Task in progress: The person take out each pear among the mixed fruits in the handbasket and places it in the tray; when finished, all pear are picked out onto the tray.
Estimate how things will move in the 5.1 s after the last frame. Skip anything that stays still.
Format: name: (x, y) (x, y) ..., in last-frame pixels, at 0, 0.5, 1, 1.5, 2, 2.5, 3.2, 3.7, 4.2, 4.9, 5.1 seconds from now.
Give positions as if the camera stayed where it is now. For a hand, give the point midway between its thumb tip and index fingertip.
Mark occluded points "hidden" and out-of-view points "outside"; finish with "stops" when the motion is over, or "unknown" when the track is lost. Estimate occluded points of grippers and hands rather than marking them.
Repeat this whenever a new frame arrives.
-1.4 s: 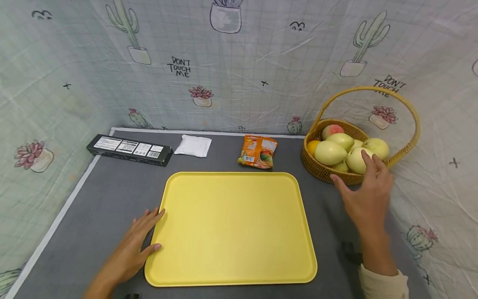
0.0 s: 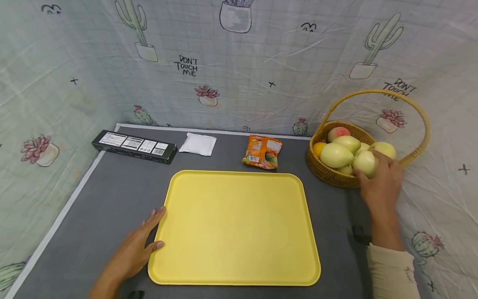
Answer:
pale green pear: (365, 164) (364, 159) (340, 163) (308, 171) (289, 180) (285, 184) stops
right hand: (366, 160) (363, 157) (336, 162) (305, 172) (285, 180) (282, 183) (289, 176) (325, 154) (333, 151) stops

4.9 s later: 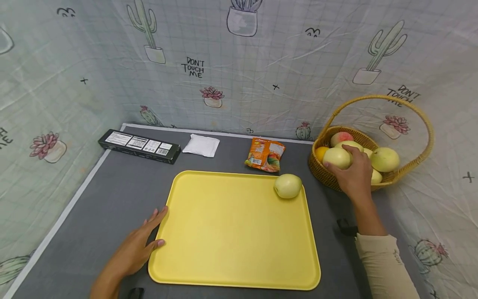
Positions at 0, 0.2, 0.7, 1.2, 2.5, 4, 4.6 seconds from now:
pale green pear: (338, 159) (338, 158) (326, 157) (300, 162) (257, 185) (255, 181) (255, 181)
right hand: (335, 154) (335, 153) (322, 153) (295, 160) (252, 187) (283, 159) (328, 144)

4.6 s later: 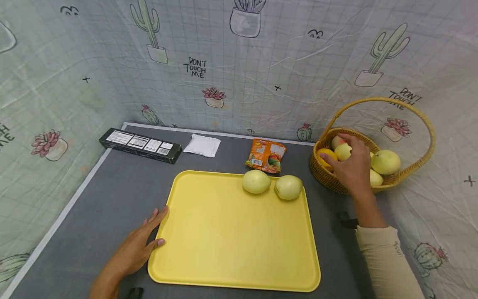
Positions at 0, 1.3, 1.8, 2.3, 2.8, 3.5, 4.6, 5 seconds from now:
oval pale green pear: (346, 152) (347, 152) (347, 153) (346, 151) (333, 159) (317, 188) (292, 215) (294, 215)
right hand: (330, 145) (342, 146) (345, 147) (344, 146) (330, 156) (311, 188) (286, 215) (288, 216)

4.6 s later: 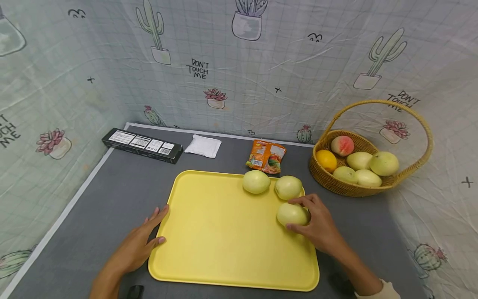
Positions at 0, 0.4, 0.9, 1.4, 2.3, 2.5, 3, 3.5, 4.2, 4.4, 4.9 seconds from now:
round yellow-green pear: (384, 164) (384, 164) (384, 164) (384, 164) (384, 164) (384, 164) (382, 163) (377, 161) (375, 158) (374, 158) (348, 154)
right hand: (285, 215) (288, 216) (288, 219) (289, 223) (356, 167) (365, 161) (375, 151) (376, 154) (374, 153) (374, 153) (348, 152)

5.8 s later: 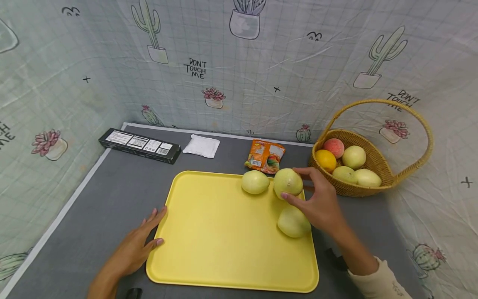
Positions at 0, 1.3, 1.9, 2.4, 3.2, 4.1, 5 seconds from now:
round yellow-green pear: (288, 184) (258, 208) stops
yellow-green pear: (344, 175) (344, 175) (344, 175) (344, 175) (344, 175) (346, 169) (313, 164)
right hand: (287, 183) (254, 209) (269, 195) (316, 169) (340, 167) (345, 161) (310, 157)

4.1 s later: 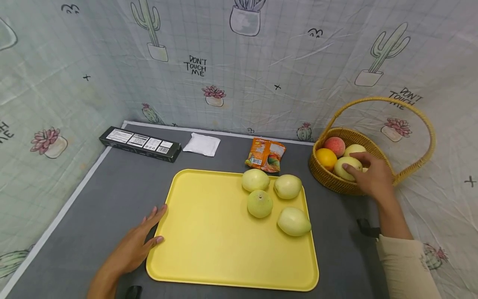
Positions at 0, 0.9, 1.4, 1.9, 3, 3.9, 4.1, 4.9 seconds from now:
yellow-green pear: (347, 168) (313, 163) (281, 163) (255, 166) (230, 182) stops
right hand: (346, 159) (310, 156) (277, 158) (248, 162) (219, 181) (222, 171) (231, 164) (299, 140)

